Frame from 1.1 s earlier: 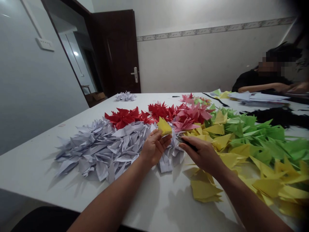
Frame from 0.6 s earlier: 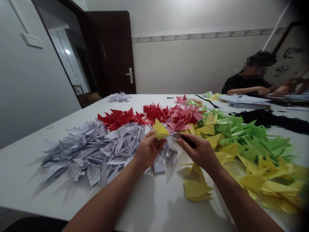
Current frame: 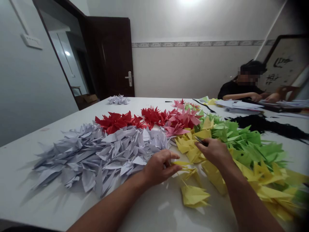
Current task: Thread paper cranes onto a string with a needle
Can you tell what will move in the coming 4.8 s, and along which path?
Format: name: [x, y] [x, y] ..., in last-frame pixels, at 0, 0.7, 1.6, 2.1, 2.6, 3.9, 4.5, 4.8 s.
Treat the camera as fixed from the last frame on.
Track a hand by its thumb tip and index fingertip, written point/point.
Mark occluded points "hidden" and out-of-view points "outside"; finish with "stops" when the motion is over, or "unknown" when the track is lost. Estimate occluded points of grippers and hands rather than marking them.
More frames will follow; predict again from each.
black thread snips: [201, 141] [187, 138] [179, 148] [179, 149] [202, 133] [185, 149] [180, 151] [180, 152]
yellow paper crane: [181, 165] [166, 187] stops
yellow paper crane: hidden [173, 143] [168, 142] [168, 142] [168, 145] [175, 184] stops
left hand: [180, 167]/[179, 159] [172, 154]/[167, 136] [166, 146]/[164, 145] [167, 146]/[164, 145] [164, 146]/[163, 143] [169, 151]/[169, 145] [163, 148]/[163, 144] [164, 148]/[164, 144]
right hand: [196, 142]/[198, 147] [180, 141]/[184, 146] [171, 149]/[169, 145] [172, 148]/[169, 147] [192, 134]/[194, 131] [175, 149]/[177, 149] [173, 152]/[170, 147] [173, 153]/[169, 149]

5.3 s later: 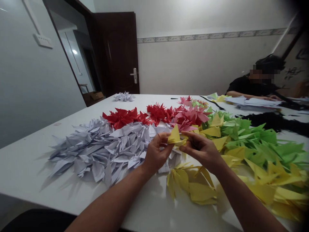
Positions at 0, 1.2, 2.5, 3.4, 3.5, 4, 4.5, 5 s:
black thread snips: [192, 143] [189, 141] [192, 142] [186, 145] [186, 145] [190, 142] [184, 147] [193, 142]
left hand: [174, 144]/[171, 136] [172, 146]/[176, 145] [171, 137]/[165, 132] [175, 141]/[169, 136] [175, 141]/[169, 136] [170, 136]/[165, 136] [167, 137]/[167, 134] [175, 140]/[172, 139]
right hand: [180, 147]/[179, 135] [187, 145]/[183, 142] [182, 144]/[181, 137] [177, 144]/[176, 145] [177, 144]/[176, 145] [181, 142]/[180, 139] [176, 147]/[173, 146] [182, 142]/[181, 135]

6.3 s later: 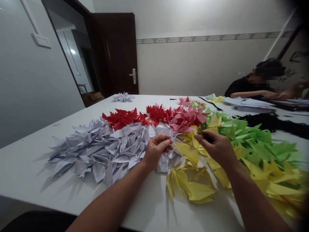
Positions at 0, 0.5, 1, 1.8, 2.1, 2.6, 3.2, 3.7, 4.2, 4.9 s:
black thread snips: [205, 136] [200, 139] [203, 143] [199, 138] [187, 149] [187, 145] [183, 149] [183, 148] [193, 146] [215, 138]
yellow paper crane: hidden hidden hidden [188, 137] [179, 135] [167, 135] [171, 137] [170, 137] [173, 138] hidden
left hand: [173, 141]/[170, 139] [174, 142]/[171, 139] [175, 142]/[172, 140] [179, 144]/[174, 136] [179, 143]/[175, 137] [161, 129]/[169, 133] [167, 133]/[172, 135] [166, 132]/[170, 135] [167, 134]/[171, 136] [169, 138]/[169, 136]
right hand: [196, 136]/[197, 135] [196, 142]/[199, 143] [200, 146]/[201, 147] [192, 138]/[191, 135] [180, 147]/[177, 143] [181, 145]/[179, 137] [176, 148]/[172, 144] [175, 147]/[173, 143] [183, 142]/[183, 141] [205, 140]/[210, 139]

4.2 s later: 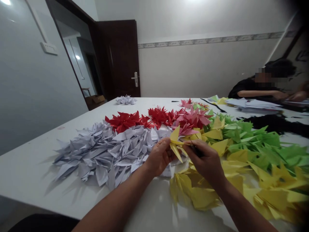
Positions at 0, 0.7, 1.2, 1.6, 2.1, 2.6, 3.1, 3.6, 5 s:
black thread snips: [196, 150] [218, 141] [217, 136] [201, 145] [199, 144] [186, 150] [190, 149] [223, 136] [215, 135]
yellow paper crane: hidden hidden hidden [181, 140] [173, 138] [175, 140] [174, 138] [206, 131] hidden
left hand: [169, 137]/[174, 140] [171, 141]/[171, 139] [173, 143]/[173, 140] [176, 142]/[172, 131] [165, 137]/[167, 134] [173, 144]/[170, 135] [170, 140]/[170, 135] [174, 142]/[172, 137] [177, 147]/[176, 143]
right hand: [186, 146]/[185, 144] [209, 143]/[213, 142] [209, 137]/[211, 138] [189, 146]/[188, 144] [190, 147]/[186, 143] [178, 149]/[177, 151] [181, 147]/[182, 142] [210, 134]/[211, 134] [209, 134]/[209, 134]

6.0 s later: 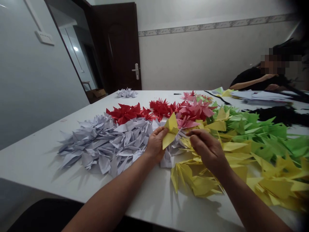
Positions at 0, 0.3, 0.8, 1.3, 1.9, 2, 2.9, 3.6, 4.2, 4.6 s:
black thread snips: [194, 136] [185, 139] [187, 140] [189, 140] [203, 136] [215, 130] [242, 122] [223, 115] [191, 138] [191, 138]
yellow paper crane: [171, 130] [174, 131] [177, 132] [174, 132] [186, 135] [199, 128] hidden hidden hidden hidden
yellow paper crane: hidden hidden hidden hidden hidden hidden hidden [211, 119] [175, 128] [178, 132]
left hand: [171, 128]/[168, 129] [174, 130]/[169, 129] [177, 133]/[172, 131] [174, 130]/[169, 129] [181, 135]/[176, 132] [181, 135]/[176, 131] [191, 166]/[194, 165] [184, 148]/[187, 146] [177, 136]/[170, 124] [177, 137]/[172, 128]

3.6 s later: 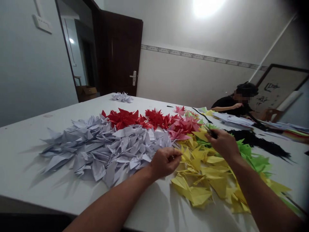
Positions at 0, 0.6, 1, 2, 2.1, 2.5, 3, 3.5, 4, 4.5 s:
black thread snips: [211, 132] [188, 150] [189, 150] [186, 152] [188, 153] [186, 152] [199, 147] [212, 150] [197, 133] [198, 135]
yellow paper crane: [202, 135] [175, 139] [178, 143] [176, 144] [177, 145] [174, 143] [185, 145] hidden hidden hidden
left hand: [181, 158]/[183, 156] [177, 147]/[171, 135] [175, 148]/[172, 139] [178, 143]/[172, 141] [179, 144]/[172, 142] [176, 141]/[170, 140] [181, 150]/[177, 144] [190, 173]/[186, 175] [188, 169]/[188, 171] [184, 164]/[185, 166]
right hand: [204, 135]/[205, 134] [180, 150]/[181, 145] [185, 153]/[183, 149] [179, 148]/[179, 159] [180, 148]/[180, 160] [180, 150]/[178, 154] [190, 146]/[191, 145] [200, 148]/[202, 149] [193, 139]/[196, 139] [195, 138]/[196, 139]

